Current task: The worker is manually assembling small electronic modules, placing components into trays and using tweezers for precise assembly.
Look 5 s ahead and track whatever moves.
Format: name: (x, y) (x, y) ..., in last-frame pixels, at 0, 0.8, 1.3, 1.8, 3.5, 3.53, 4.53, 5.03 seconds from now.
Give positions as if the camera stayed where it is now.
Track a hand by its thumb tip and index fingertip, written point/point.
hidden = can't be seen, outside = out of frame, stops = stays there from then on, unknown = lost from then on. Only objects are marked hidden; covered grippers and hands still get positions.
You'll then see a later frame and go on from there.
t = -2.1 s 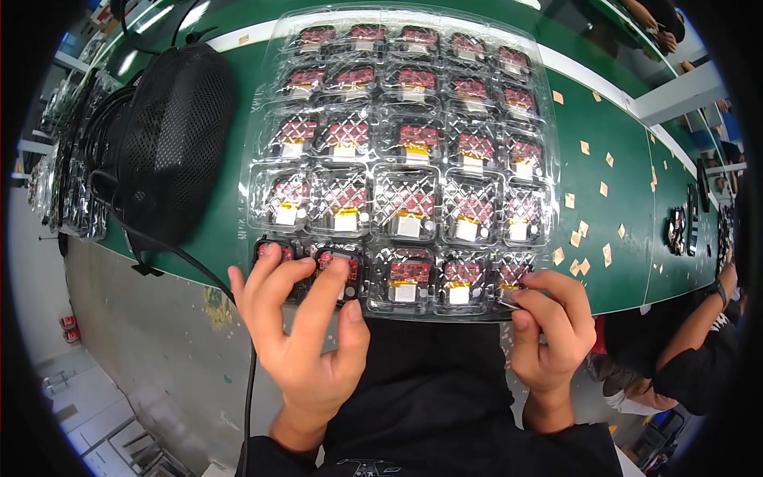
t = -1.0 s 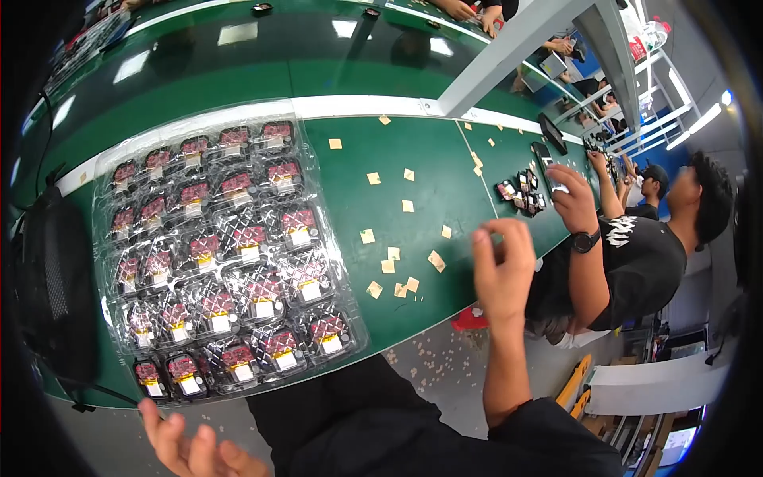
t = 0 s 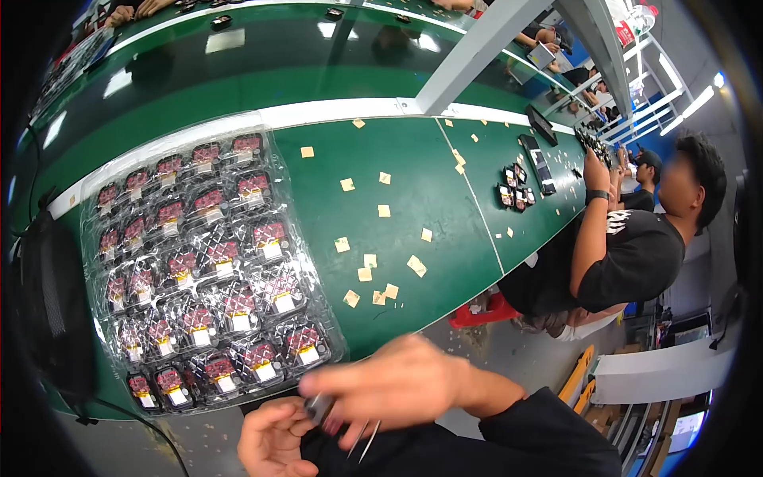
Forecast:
metal tweezers: (365, 439) (283, 440) (279, 421) (292, 420) (311, 424) (316, 420) hidden hidden
black module with red circuit board: (321, 408) (254, 456) (242, 445) (252, 446) (264, 465) (261, 468) (213, 375) (209, 374)
black module with red circuit board: hidden hidden hidden hidden hidden hidden (503, 196) (489, 206)
left hand: (313, 473)/(293, 406) outside/(220, 414) (292, 471)/(224, 423) (308, 469)/(239, 428) outside/(253, 450) outside/(245, 452) (230, 406)/(224, 391) (227, 406)/(223, 392)
right hand: (350, 428)/(340, 400) (299, 461)/(278, 424) (299, 416)/(280, 407) (301, 420)/(289, 409) (312, 417)/(296, 409) (316, 410)/(302, 402) (493, 213)/(500, 202) (491, 213)/(501, 212)

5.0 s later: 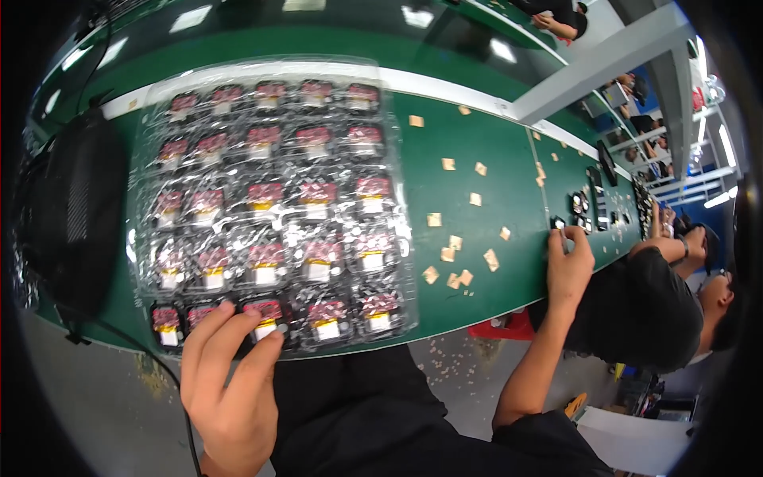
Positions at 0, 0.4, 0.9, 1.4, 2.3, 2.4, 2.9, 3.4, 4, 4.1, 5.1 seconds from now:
metal tweezers: hidden hidden (399, 444) (359, 382) (353, 374) (350, 371) (351, 369) (349, 367) (444, 307) (442, 308) (398, 323)
black module with red circuit board: (558, 225) (501, 246) (326, 401) (295, 402) (309, 401) (308, 398) (312, 397) (311, 397) (324, 324) (330, 320) (324, 311)
left hand: (268, 358)/(273, 342) (270, 351)/(275, 331) (363, 441)/(312, 350) (343, 450)/(286, 367) (361, 463)/(303, 359) (363, 462)/(304, 357) (363, 457)/(300, 357) (359, 458)/(301, 355) (365, 356)/(348, 342) (360, 346)/(347, 332) (337, 348)/(338, 333)
right hand: (559, 232)/(567, 235) (497, 266)/(509, 257) (343, 430)/(364, 397) (340, 406)/(341, 355) (354, 376)/(358, 360) (353, 373)/(358, 357) (354, 373)/(362, 358) (354, 370)/(358, 357) (445, 315)/(453, 301) (442, 314)/(449, 302) (399, 327)/(415, 310)

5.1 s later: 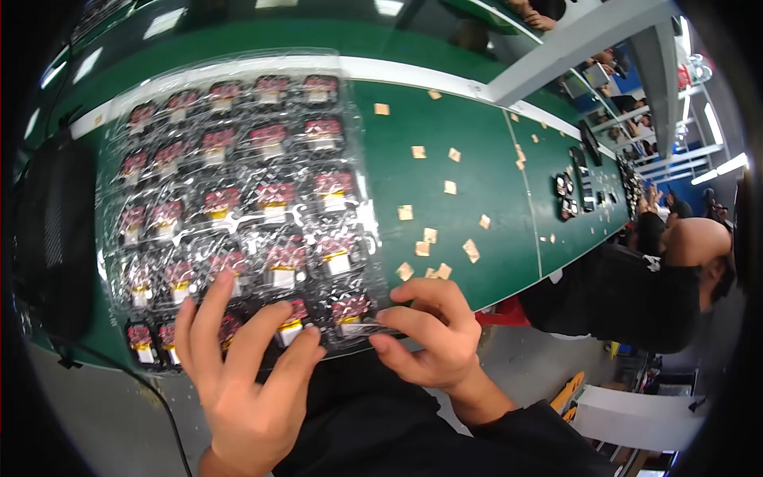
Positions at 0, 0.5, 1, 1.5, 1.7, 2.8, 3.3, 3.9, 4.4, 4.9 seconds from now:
metal tweezers: (372, 327) (567, 222) (558, 236) (499, 280) (460, 305) (394, 455) (331, 388) (336, 378) (341, 384) (336, 379)
black module with red circuit board: hidden (563, 206) (545, 211) (436, 238) (414, 261) (298, 433) (275, 427) (277, 423) (280, 421) (273, 416)
left hand: (309, 358)/(308, 343) outside outside outside outside outside/(295, 375) (335, 467)/(272, 369) unknown
right hand: (374, 330)/(389, 312) (560, 214)/(572, 214) (544, 223)/(550, 223) (436, 264)/(451, 243) (410, 288)/(427, 262) (338, 451)/(347, 406) (335, 389)/(340, 371) (342, 379)/(344, 365) (339, 385)/(343, 369) (335, 380)/(343, 367)

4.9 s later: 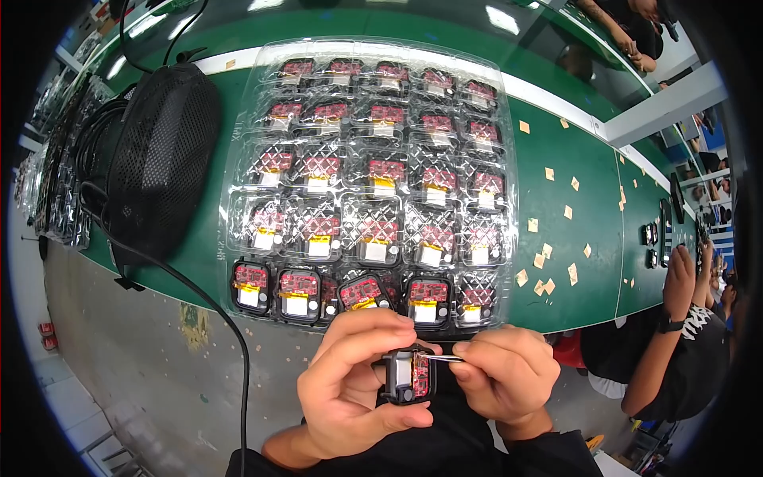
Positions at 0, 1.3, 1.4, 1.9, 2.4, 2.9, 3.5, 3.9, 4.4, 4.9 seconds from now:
metal tweezers: (445, 358) (507, 404) (477, 419) (489, 348) hidden hidden (503, 462) (555, 394) (458, 373) (467, 370)
black module with red circuit board: (410, 376) (445, 405) (469, 399) (480, 300) stops
black module with red circuit board: hidden (636, 252) (636, 252) (636, 252) (636, 252) (619, 253) (477, 404) (458, 394) (445, 390) (449, 393)
left hand: (433, 421)/(407, 329) (465, 405)/(453, 375) (463, 388)/(474, 374) (415, 325)/(431, 317) (397, 347)/(404, 338) (450, 401)/(454, 380) (451, 436)/(491, 381) (456, 441)/(463, 354) (454, 426)/(438, 355) (460, 421)/(443, 358)
right hand: (441, 360)/(458, 347) (456, 422)/(481, 373) (424, 434)/(464, 386) (485, 329)/(488, 311) (604, 250)/(618, 235) (607, 267)/(636, 232) (474, 425)/(468, 410) (506, 418)/(529, 359) (471, 361)/(472, 350) (467, 361)/(474, 350)

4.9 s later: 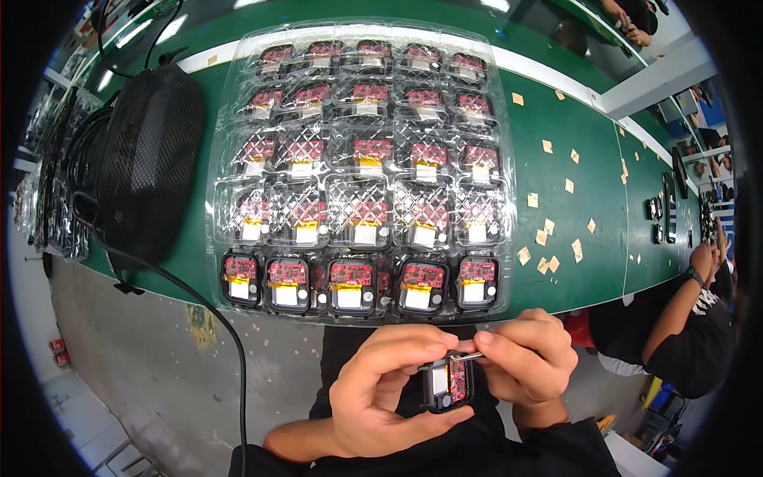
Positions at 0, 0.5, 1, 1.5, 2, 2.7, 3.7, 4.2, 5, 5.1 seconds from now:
metal tweezers: (470, 355) (464, 346) (466, 341) (463, 339) (465, 341) (521, 328) (515, 295) (513, 292) (635, 240) (634, 230)
black module with red circuit board: (447, 383) (443, 372) (447, 367) (445, 364) (444, 366) (296, 352) (242, 208) (240, 202) (235, 212) (229, 215)
left hand: (464, 410)/(441, 345) (460, 401)/(437, 334) (464, 394)/(440, 323) (464, 399)/(432, 321) (464, 403)/(431, 325) (368, 371)/(256, 321) (256, 229)/(236, 240) (235, 224)/(234, 212) (219, 226)/(223, 221) (222, 227)/(224, 224)
right hand: (470, 346)/(475, 334) (458, 347)/(466, 329) (463, 342)/(472, 324) (467, 338)/(471, 321) (471, 339)/(473, 323) (501, 330)/(519, 309) (506, 297)/(519, 273) (507, 298)/(519, 271) (630, 231)/(635, 223) (630, 224)/(640, 219)

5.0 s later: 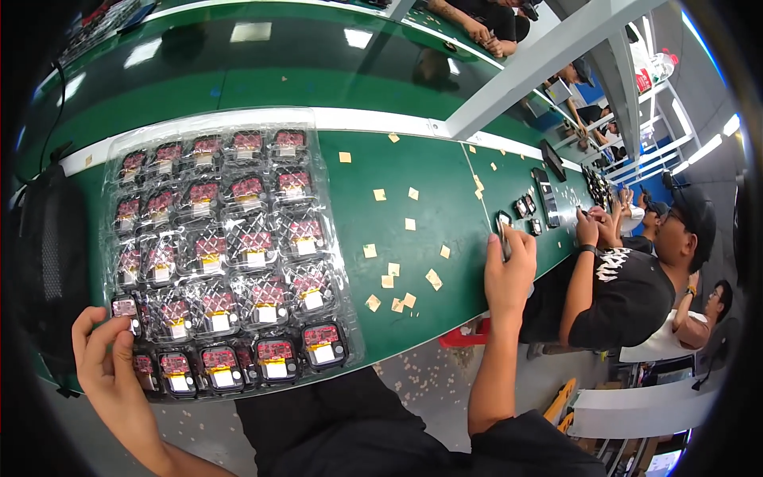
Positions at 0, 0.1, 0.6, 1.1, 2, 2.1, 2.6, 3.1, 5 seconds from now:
metal tweezers: (504, 244) (504, 234) (509, 253) hidden hidden hidden hidden (363, 412) (314, 392)
black module with red circuit board: (503, 223) (501, 221) (489, 229) (406, 274) (365, 308) (365, 307) (331, 363) (296, 409) (286, 421)
left hand: (118, 329)/(120, 324) (120, 330)/(121, 326) (133, 331)/(128, 322) (139, 331)/(121, 305) (137, 328)/(119, 312) (137, 330)/(119, 312) (241, 407)/(184, 361) (321, 449)/(274, 374) outside/(273, 381)
right hand: (496, 238)/(501, 229) (497, 230)/(508, 222) (495, 239)/(498, 233) (410, 296)/(416, 279) (363, 334)/(378, 309) (363, 336)/(378, 310) (325, 402)/(350, 349) (323, 453)/(335, 390) (320, 394)/(321, 383)

